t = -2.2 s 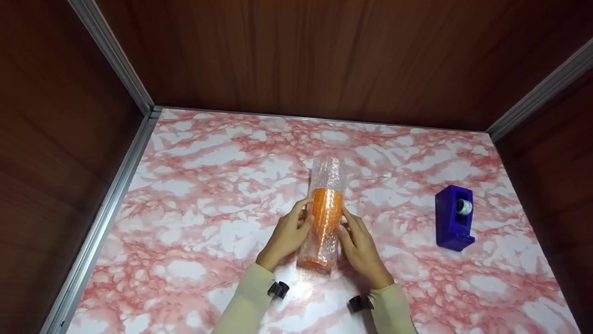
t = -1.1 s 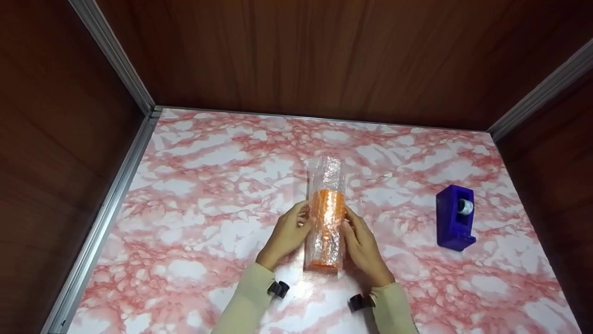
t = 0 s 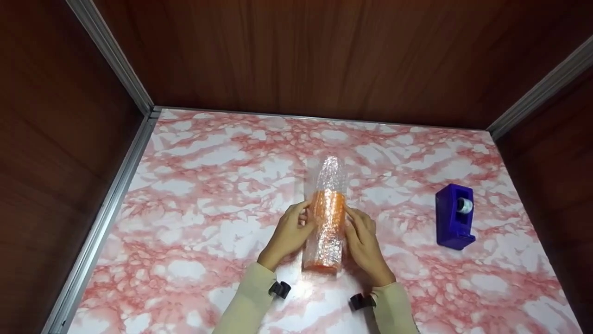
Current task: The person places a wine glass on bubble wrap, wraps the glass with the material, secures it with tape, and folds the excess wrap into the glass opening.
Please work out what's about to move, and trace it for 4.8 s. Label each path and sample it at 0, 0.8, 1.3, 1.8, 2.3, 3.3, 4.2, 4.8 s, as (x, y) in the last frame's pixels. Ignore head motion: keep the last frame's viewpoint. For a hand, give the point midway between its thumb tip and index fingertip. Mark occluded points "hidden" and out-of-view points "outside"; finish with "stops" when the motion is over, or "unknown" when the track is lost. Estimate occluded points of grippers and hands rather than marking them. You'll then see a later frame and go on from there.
left hand: (318, 206) (320, 206) (321, 206) (325, 209) (323, 209) (331, 210) (340, 209) (343, 209)
right hand: (349, 210) (350, 211) (353, 210) (348, 212) (349, 212) (351, 214) (377, 216) (442, 219)

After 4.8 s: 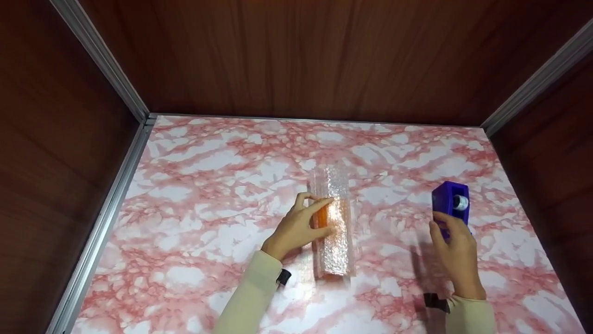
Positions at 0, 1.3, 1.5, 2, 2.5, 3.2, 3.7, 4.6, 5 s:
piece of clear tape: hidden hidden hidden hidden hidden hidden (443, 243) (403, 228) (361, 214)
right hand: (438, 217) (471, 223) (474, 223) (472, 232) (465, 237) (463, 235) (448, 240) (407, 225) (366, 214)

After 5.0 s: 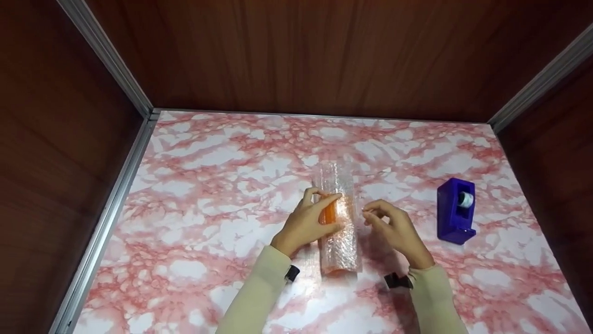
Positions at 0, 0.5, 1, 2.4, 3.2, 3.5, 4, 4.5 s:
orange wine glass: (337, 225) (338, 226) (339, 227) (337, 226) (340, 223) (338, 212) (345, 205) (344, 205)
clear bubble wrap sheet: (338, 216) (339, 218) (339, 218) (338, 217) (341, 212) (344, 199) (353, 195) (353, 195)
piece of clear tape: (363, 211) (336, 211) hidden hidden hidden hidden hidden hidden
left hand: (346, 206) (350, 208) (349, 209) (346, 206) (332, 195) (334, 191) (335, 202) (334, 199)
right hand: (369, 210) (337, 211) (343, 209) (349, 202) (348, 198) (350, 196) (352, 207) (363, 207)

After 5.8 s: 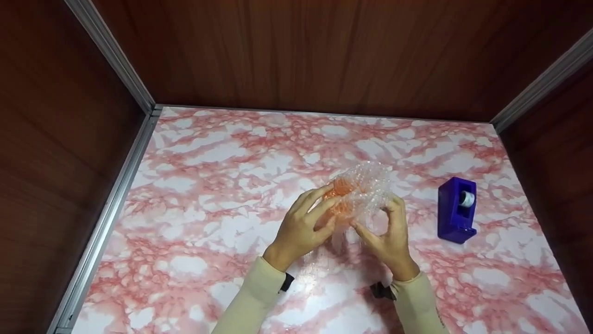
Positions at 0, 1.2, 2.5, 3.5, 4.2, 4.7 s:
clear bubble wrap sheet: (355, 197) (346, 200) (345, 200) (344, 201) stops
right hand: (367, 207) (358, 208) (358, 204) (354, 209) (349, 205) (346, 212)

